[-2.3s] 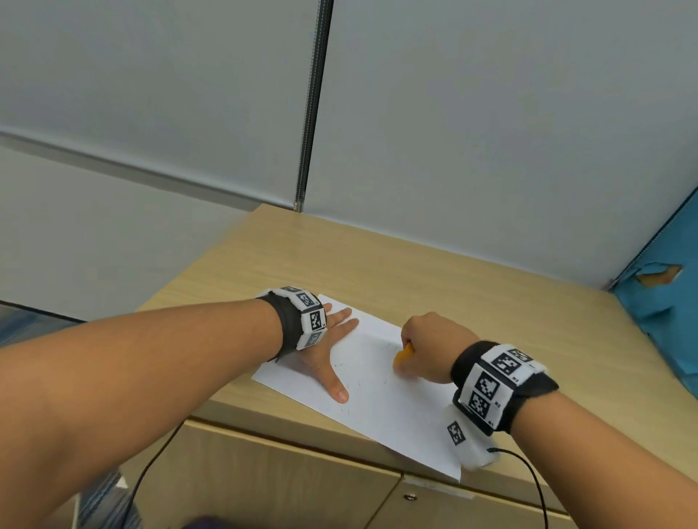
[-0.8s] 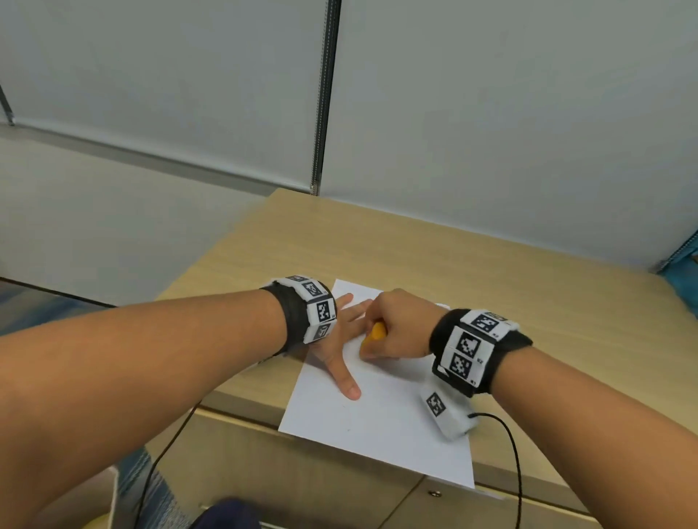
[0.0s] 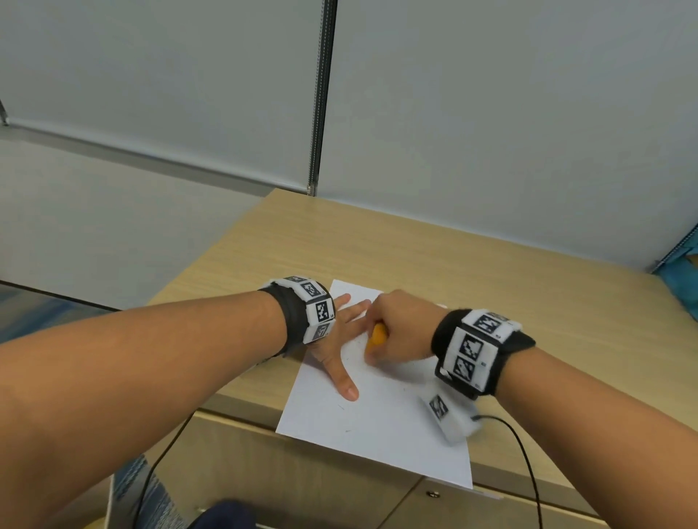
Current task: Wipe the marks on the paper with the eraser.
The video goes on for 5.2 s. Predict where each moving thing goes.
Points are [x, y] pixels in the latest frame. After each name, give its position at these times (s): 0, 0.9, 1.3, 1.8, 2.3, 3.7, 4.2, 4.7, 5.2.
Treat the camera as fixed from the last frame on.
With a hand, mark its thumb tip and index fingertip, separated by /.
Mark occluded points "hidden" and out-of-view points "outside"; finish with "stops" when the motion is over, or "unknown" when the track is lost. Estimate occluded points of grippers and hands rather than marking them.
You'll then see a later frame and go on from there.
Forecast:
orange eraser: [377, 336] [381, 330] [380, 354] [384, 334] [391, 318] [396, 321] [386, 349] [397, 325] [397, 330]
left hand: [347, 394]/[375, 314] [347, 394]/[375, 312] [347, 394]/[376, 313] [348, 395]/[376, 311] [351, 394]/[373, 311] [369, 394]/[400, 316] [376, 400]/[396, 324] [366, 392]/[398, 311] [366, 392]/[399, 312]
right hand: [369, 352]/[380, 346] [372, 346]/[385, 341] [375, 375]/[386, 364] [379, 347]/[389, 341] [385, 333]/[394, 331] [387, 339]/[403, 333] [379, 371]/[390, 362] [387, 343]/[400, 337] [389, 349]/[401, 341]

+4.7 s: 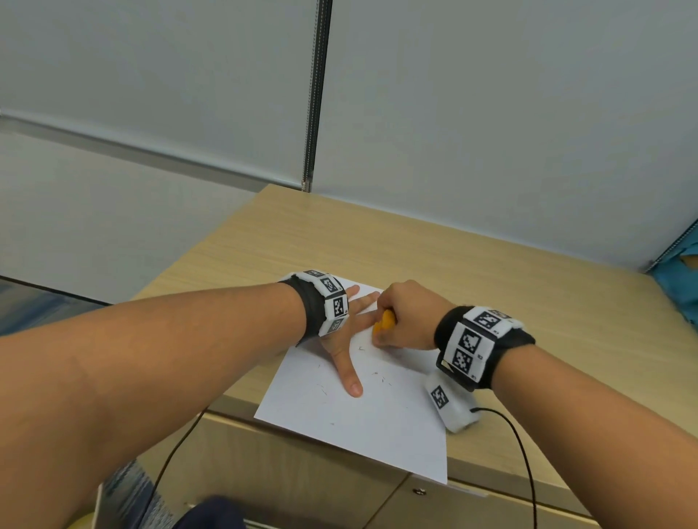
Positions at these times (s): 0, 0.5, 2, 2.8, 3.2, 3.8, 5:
orange eraser: [386, 322] [386, 327] [395, 328] [385, 334] [383, 328] [373, 343] [376, 323]
left hand: [354, 389]/[389, 308] [353, 389]/[389, 309] [354, 390]/[389, 305] [355, 389]/[388, 309] [359, 394]/[389, 315] [359, 393]/[386, 325] [362, 395]/[389, 324]
right hand: [376, 340]/[389, 334] [378, 346]/[390, 338] [388, 346]/[398, 341] [382, 351]/[393, 341] [374, 349]/[386, 338] [367, 362]/[379, 352] [371, 341]/[383, 338]

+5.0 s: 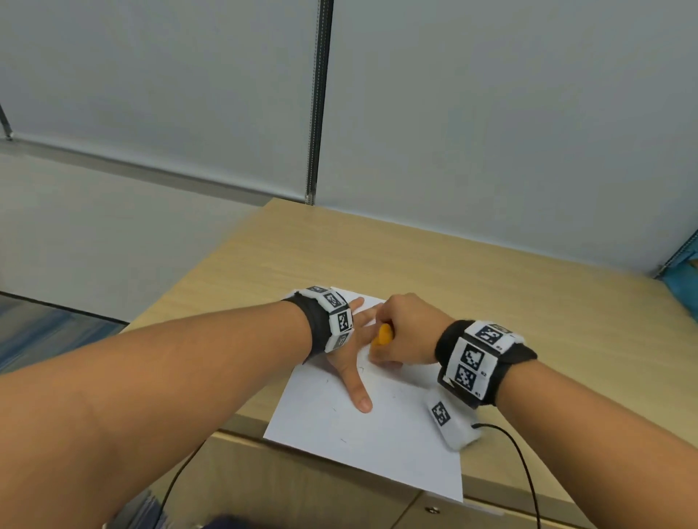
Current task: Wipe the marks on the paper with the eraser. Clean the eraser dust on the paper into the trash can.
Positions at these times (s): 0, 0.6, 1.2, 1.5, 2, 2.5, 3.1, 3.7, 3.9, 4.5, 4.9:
white paper sheet: [376, 393] [376, 393] [376, 393] [376, 393] [354, 404] [334, 395] [316, 454] [226, 509] outside outside outside
orange eraser: [383, 336] [372, 342] [453, 338] [501, 377] [508, 398] [508, 398] [508, 398] [508, 398] [508, 398] hidden hidden
left hand: [370, 410]/[395, 336] [365, 406]/[386, 356] [364, 404]/[392, 316] [364, 408]/[399, 327] [323, 414]/[393, 371] [349, 382]/[372, 362] [222, 438]/[206, 364] [109, 514]/[147, 421] outside/[9, 488] outside outside
right hand: [378, 354]/[390, 351] [359, 362]/[371, 355] [444, 350]/[451, 345] [490, 382]/[499, 376] [449, 357]/[448, 335] [404, 373]/[429, 360] [441, 420]/[443, 403] [374, 433]/[359, 433] [274, 467]/[255, 446] outside outside

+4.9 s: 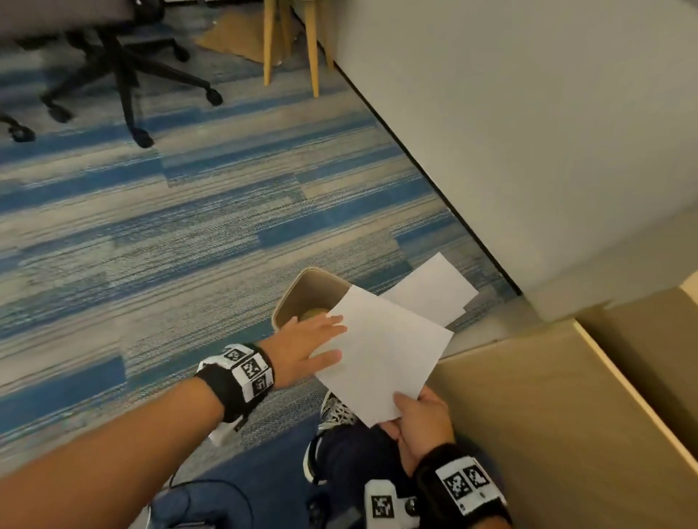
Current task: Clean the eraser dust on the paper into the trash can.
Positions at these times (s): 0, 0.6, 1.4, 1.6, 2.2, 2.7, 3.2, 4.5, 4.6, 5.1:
white paper sheet: [374, 351] [362, 348] [365, 354] [362, 353] [360, 357] [356, 352] [355, 358] stops
left hand: [343, 356]/[347, 329] [337, 378]/[340, 356] [341, 365]/[332, 342] [362, 370]/[365, 335] [355, 349]/[342, 325] [361, 385]/[361, 351] [348, 354]/[345, 328] [348, 343]/[342, 319] [351, 350]/[345, 328] [345, 337]/[333, 315]
right hand: [392, 403]/[387, 383] [375, 392]/[374, 374] [374, 393]/[372, 373] [373, 392]/[370, 372] stops

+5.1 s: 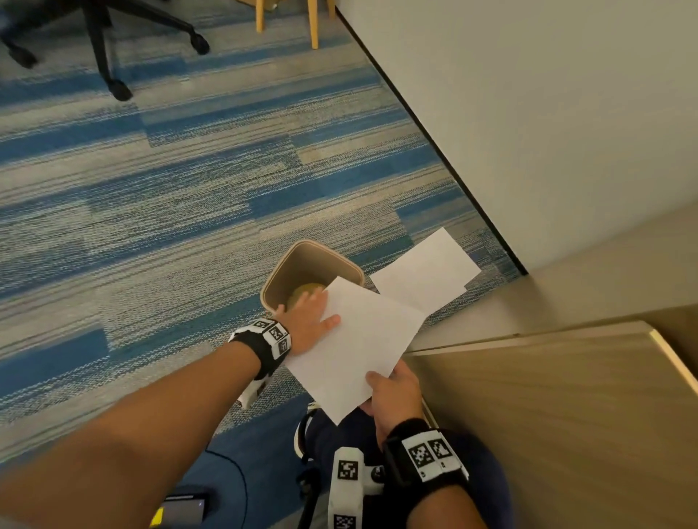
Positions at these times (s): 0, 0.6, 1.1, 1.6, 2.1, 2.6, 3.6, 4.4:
white paper sheet: [347, 344] [348, 348] [351, 338] [363, 330] [368, 338] [398, 347] hidden hidden
left hand: [340, 319]/[327, 293] [328, 307]/[306, 291] [303, 330]/[288, 307] [329, 331]/[328, 301] [300, 297]/[300, 303] [281, 295]/[287, 306] unknown
right hand: [368, 381]/[363, 355] [367, 380]/[365, 359] [372, 378]/[369, 353] [374, 379]/[372, 351] [404, 401]/[392, 372] [514, 448]/[482, 463] unknown

